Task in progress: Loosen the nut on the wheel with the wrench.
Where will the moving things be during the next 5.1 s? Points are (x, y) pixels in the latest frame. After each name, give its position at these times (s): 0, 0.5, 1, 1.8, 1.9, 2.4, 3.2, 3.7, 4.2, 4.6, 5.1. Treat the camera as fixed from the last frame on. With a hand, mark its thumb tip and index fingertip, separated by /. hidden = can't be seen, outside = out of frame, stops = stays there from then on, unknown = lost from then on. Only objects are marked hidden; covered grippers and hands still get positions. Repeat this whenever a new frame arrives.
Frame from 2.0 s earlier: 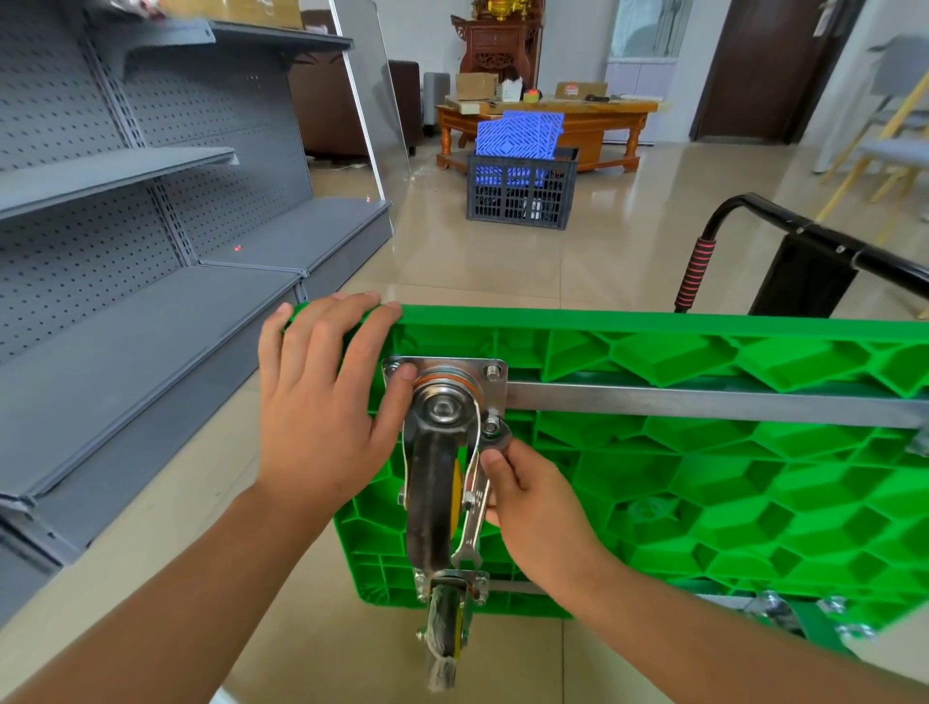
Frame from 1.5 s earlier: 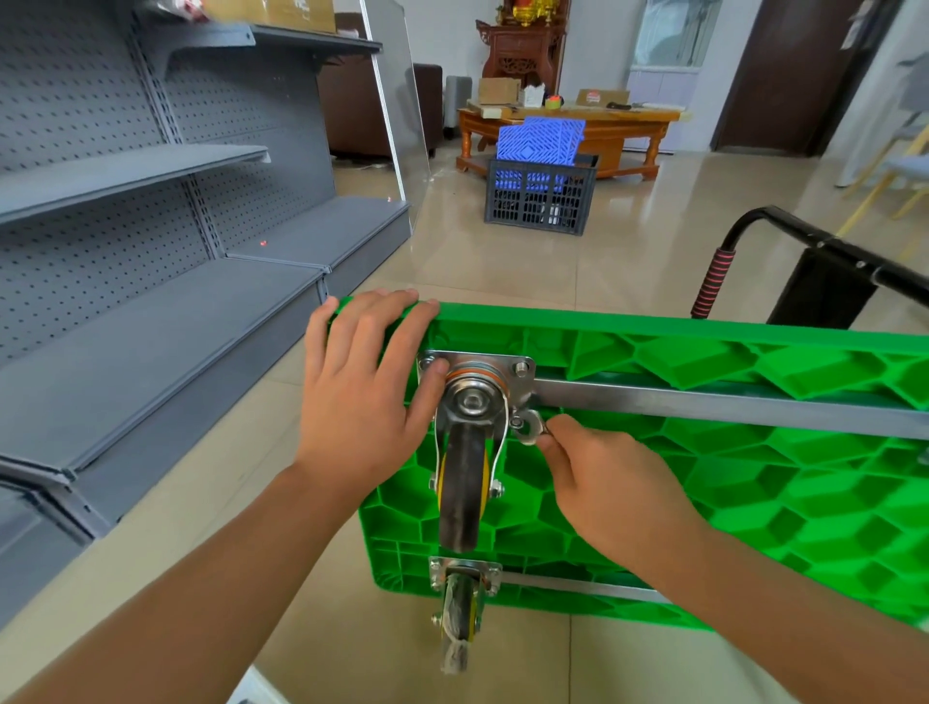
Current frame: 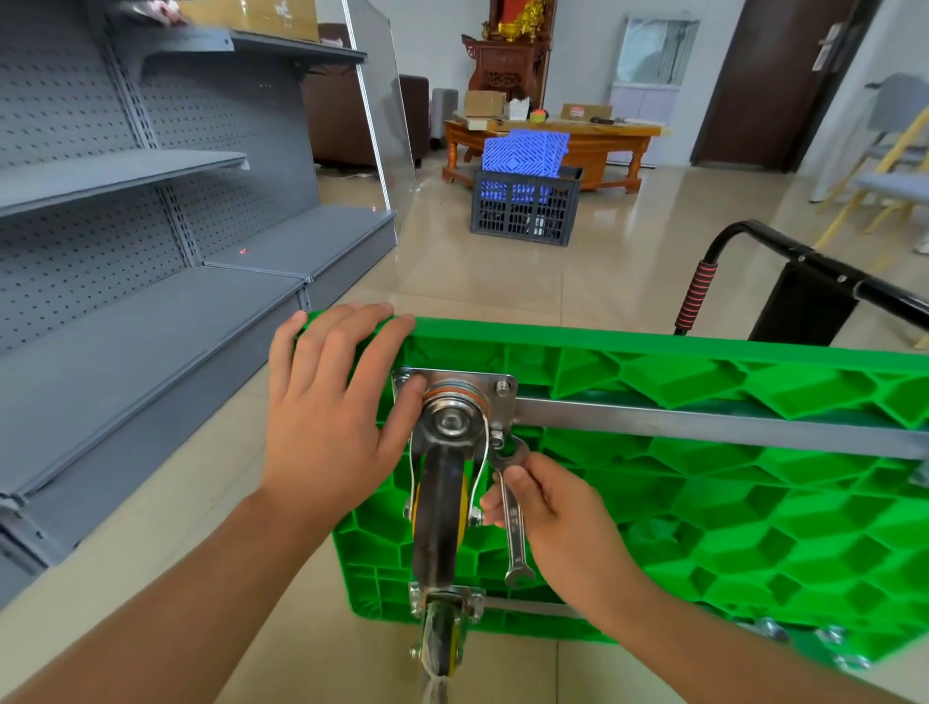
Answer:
silver open-end wrench: (512, 517) (507, 450) (535, 516) (527, 453) (534, 464) (513, 518) (536, 452) (507, 516) (508, 450) (535, 525) (506, 457)
right hand: (511, 468)/(489, 484) (510, 469)/(527, 483) (530, 472)/(511, 491) (533, 468)/(544, 480) (535, 471)/(547, 500) (515, 469)/(490, 480) (543, 462)/(555, 485) (506, 470)/(485, 485) (511, 458)/(519, 477) (525, 476)/(514, 501) (509, 459)/(500, 479)

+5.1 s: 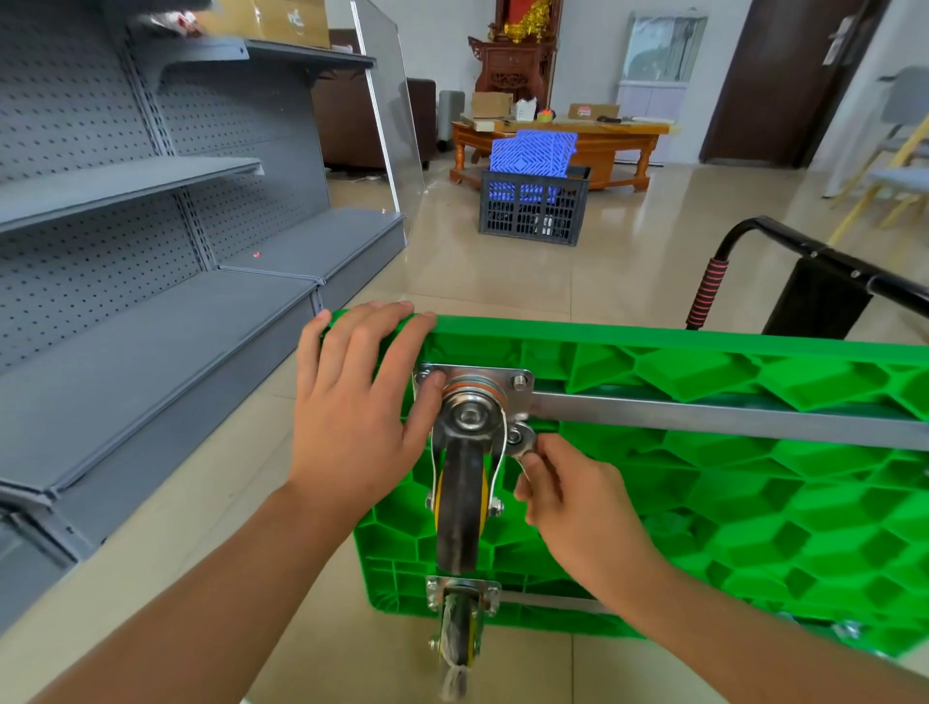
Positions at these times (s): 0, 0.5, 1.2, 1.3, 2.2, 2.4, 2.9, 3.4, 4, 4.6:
silver open-end wrench: (523, 450) (594, 534) (560, 525) (553, 530) (547, 534) (543, 535) (543, 534) (537, 532) stops
right hand: (525, 452)/(517, 472) (543, 483)/(538, 481) (528, 433)/(513, 448) (520, 434)/(512, 448) (523, 429)/(502, 447) (518, 436)/(502, 444) (524, 429)/(505, 448) (513, 426)/(499, 445) stops

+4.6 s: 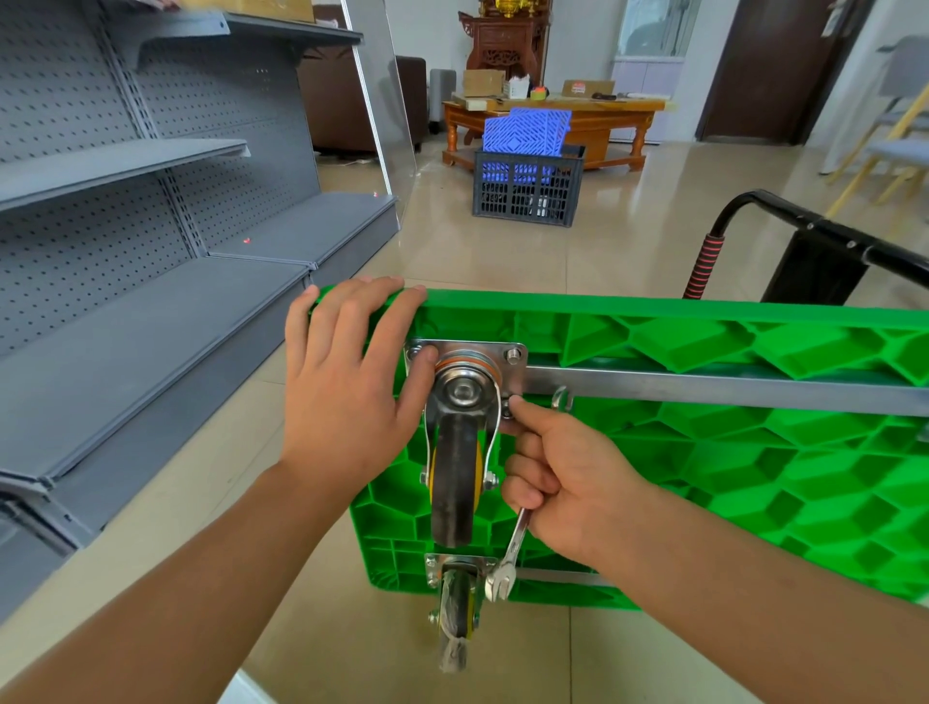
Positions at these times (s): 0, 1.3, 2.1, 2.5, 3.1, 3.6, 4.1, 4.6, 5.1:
silver open-end wrench: (527, 505) (766, 640) outside (754, 679) (465, 419) (358, 410) (332, 418) (353, 408) (352, 390)
small steel hex nut: (508, 412) (704, 555) outside outside hidden hidden hidden hidden hidden
left hand: (418, 339)/(402, 287) (649, 564)/(640, 555) (651, 697)/(650, 686) (665, 667)/(668, 654) (507, 461)/(517, 496) (349, 408)/(385, 444) (340, 421)/(344, 436) (351, 408)/(359, 421) (353, 383)/(335, 421)
right hand: (508, 402)/(493, 419) (690, 542)/(690, 564) outside (681, 619)/(698, 631) (419, 325)/(405, 367) (509, 347)/(509, 312) (502, 375)/(513, 302) (498, 370)/(516, 295) (493, 362)/(512, 293)

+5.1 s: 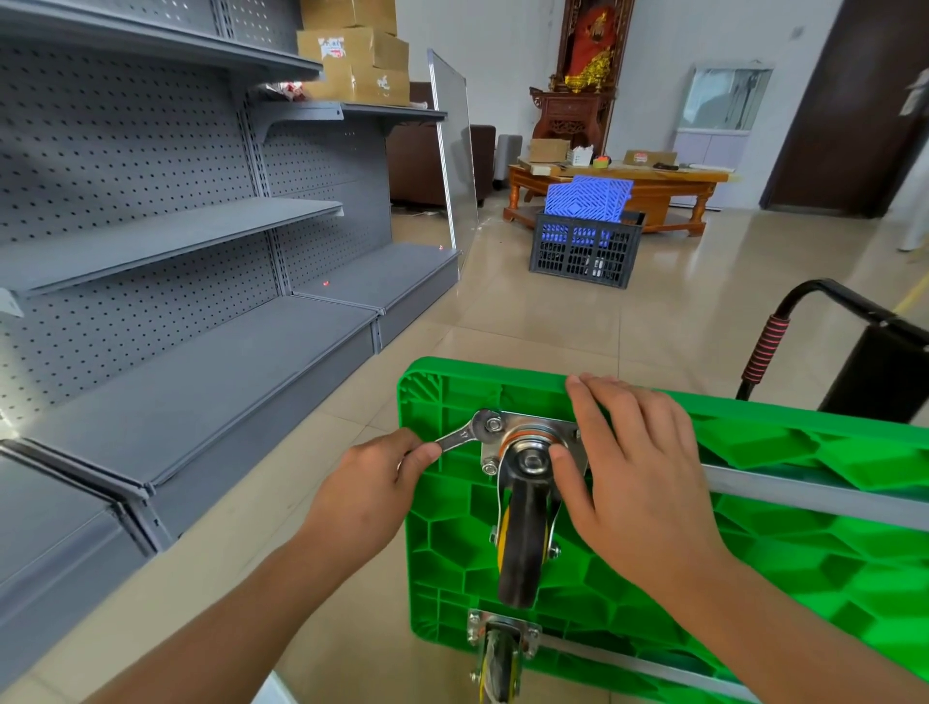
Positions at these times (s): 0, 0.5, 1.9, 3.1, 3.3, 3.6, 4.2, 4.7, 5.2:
silver open-end wrench: (433, 449) (432, 433) (422, 458) (432, 375) (436, 381) (433, 390) (441, 483) (432, 458) (420, 407)
left hand: (434, 442)/(415, 474) (436, 431)/(406, 438) (416, 468)/(392, 499) (444, 374)/(386, 358) (437, 376)/(381, 364) (430, 386)/(369, 381) (444, 499)/(405, 548) (424, 465)/(404, 507) (424, 396)/(373, 401)

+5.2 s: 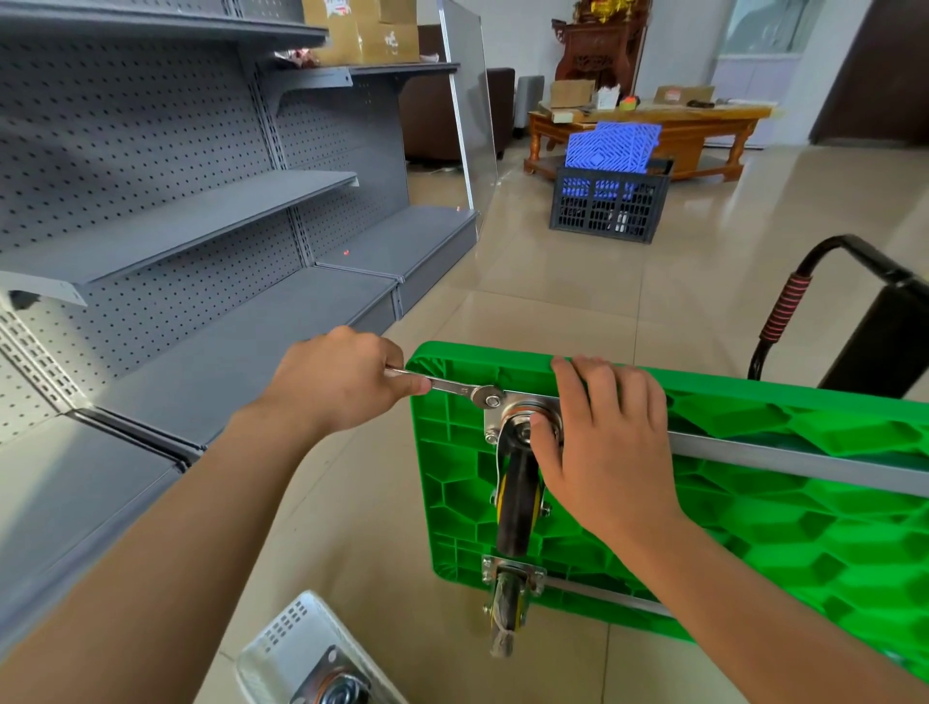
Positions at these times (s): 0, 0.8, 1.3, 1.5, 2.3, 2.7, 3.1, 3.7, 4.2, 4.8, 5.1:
silver open-end wrench: (430, 383) (456, 440) (438, 403) (435, 396) (462, 448) (443, 416) (444, 388) (448, 369) (444, 381) (446, 413) (472, 453)
left hand: (432, 374)/(388, 378) (455, 453)/(451, 482) (429, 405)/(406, 423) (431, 391)/(397, 405) (467, 457)/(462, 488) (437, 421)/(423, 451) (440, 381)/(413, 379) (450, 363)/(421, 350) (443, 374)/(404, 361) (444, 409)/(405, 432) (480, 450)/(473, 483)

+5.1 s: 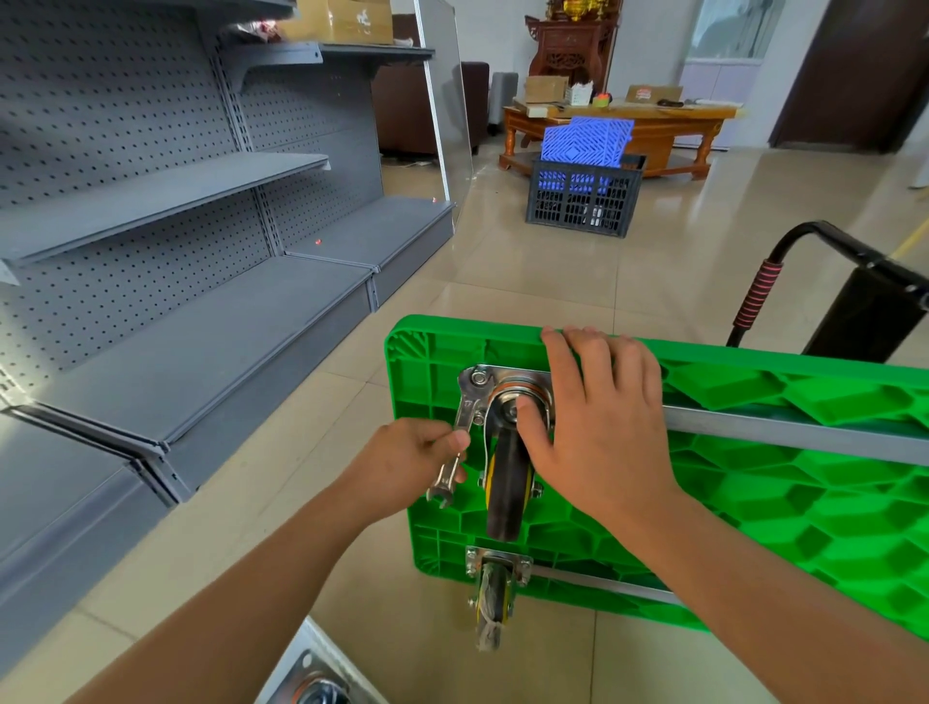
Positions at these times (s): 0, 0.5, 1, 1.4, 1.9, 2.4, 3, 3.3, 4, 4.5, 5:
silver open-end wrench: (457, 435) (435, 392) (426, 368) (424, 357) (426, 381) (452, 435) (428, 384) (427, 371) (435, 350) (430, 372) (460, 441)
left hand: (465, 432)/(459, 467) (430, 391)/(424, 415) (423, 353)/(409, 358) (415, 353)/(393, 358) (425, 367)/(393, 382) (457, 419)/(451, 453) (422, 376)/(411, 396) (423, 354)/(400, 368) (433, 334)/(419, 333) (420, 366)/(387, 381) (467, 427)/(461, 454)

